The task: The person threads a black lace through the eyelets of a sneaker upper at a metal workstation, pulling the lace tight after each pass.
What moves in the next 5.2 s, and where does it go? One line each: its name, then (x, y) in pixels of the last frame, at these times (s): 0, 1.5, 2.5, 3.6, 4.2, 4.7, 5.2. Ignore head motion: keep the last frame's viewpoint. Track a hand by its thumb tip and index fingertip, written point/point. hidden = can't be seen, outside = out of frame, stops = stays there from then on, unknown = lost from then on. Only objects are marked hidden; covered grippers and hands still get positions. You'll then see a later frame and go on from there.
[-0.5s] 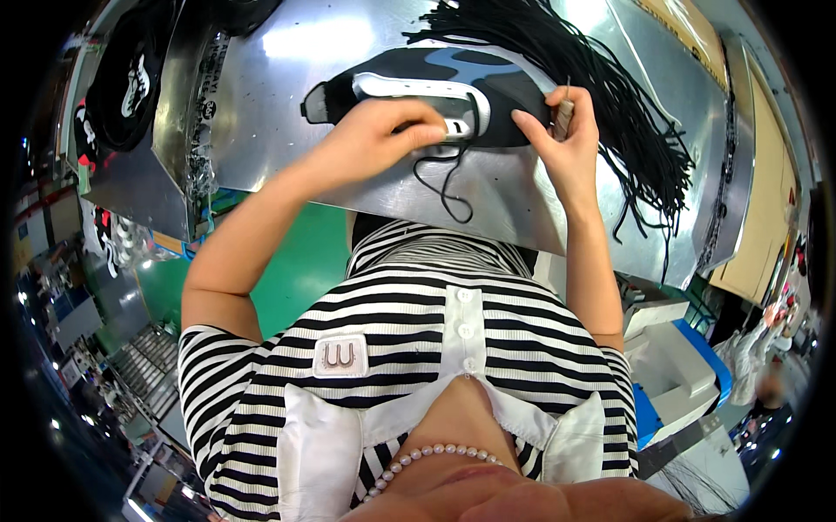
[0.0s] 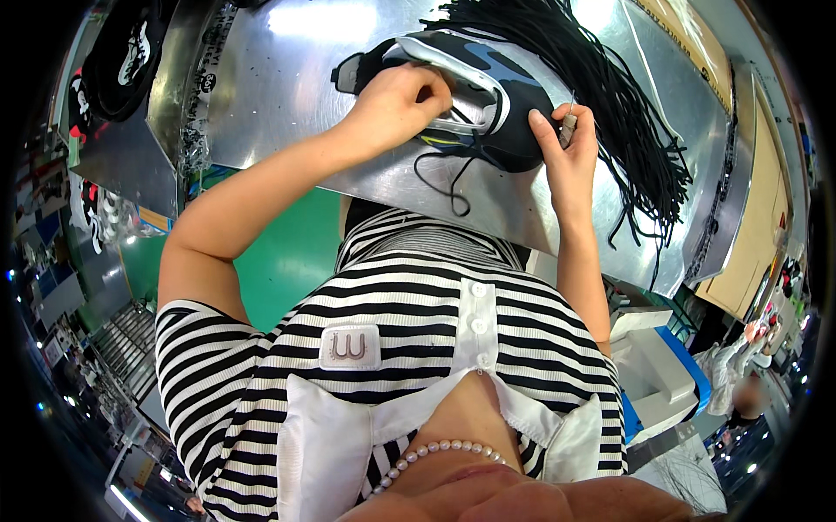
black, blue and white sneaker upper: (457, 102) (541, 105) (491, 95) (490, 100) (491, 94) (506, 101) (497, 97)
black shoelace: (470, 150) (546, 128) (505, 139) (515, 135) (514, 69) (503, 106) (499, 102)
small lacing hook tool: (567, 127) (613, 155) (533, 118) (533, 89) (553, 78) (539, 113) (513, 136)
left hand: (450, 110)/(448, 108) (539, 66)/(549, 61) (508, 95)/(500, 99) (505, 113)/(499, 101) outside (483, 123)/(476, 118) (483, 110)/(480, 91)
right hand: (527, 118)/(550, 121) (587, 131)/(585, 124) (516, 115)/(535, 97) (536, 91)/(529, 80) (555, 84)/(551, 76) (538, 118)/(543, 102) (506, 137)/(513, 124)

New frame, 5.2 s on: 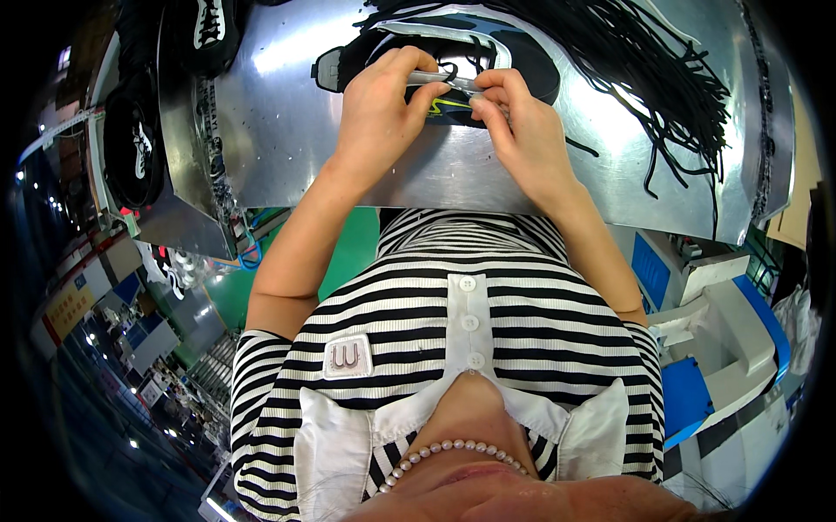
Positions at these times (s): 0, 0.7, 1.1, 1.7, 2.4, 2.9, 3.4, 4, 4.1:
black, blue and white sneaker upper: (441, 68) (440, 81) (435, 97) (443, 113) (430, 107) (439, 106) (450, 99) (452, 87) (457, 83)
black shoelace: (455, 70) (471, 88) (456, 112) (470, 111) (457, 112) (452, 113) (464, 99) (479, 79) (480, 75)
small lacing hook tool: (486, 99) (513, 113) (469, 83) (496, 63) (482, 97) (501, 80) (519, 64) (530, 119) (524, 138)
left hand: (441, 85)/(428, 68) (442, 108)/(434, 101) (436, 127)/(437, 122) (452, 131)/(439, 88) (440, 95)/(430, 74) (434, 105)/(439, 72) (414, 83)/(413, 58) (461, 100)/(459, 75) (460, 95)/(459, 72)
right hand: (476, 104)/(482, 87) (492, 117)/(500, 92) (460, 95)/(465, 89) (460, 73)/(461, 66) (470, 102)/(479, 92) (464, 92)/(471, 77) (510, 67)/(517, 55) (510, 141)/(511, 120) (512, 151)/(509, 129)

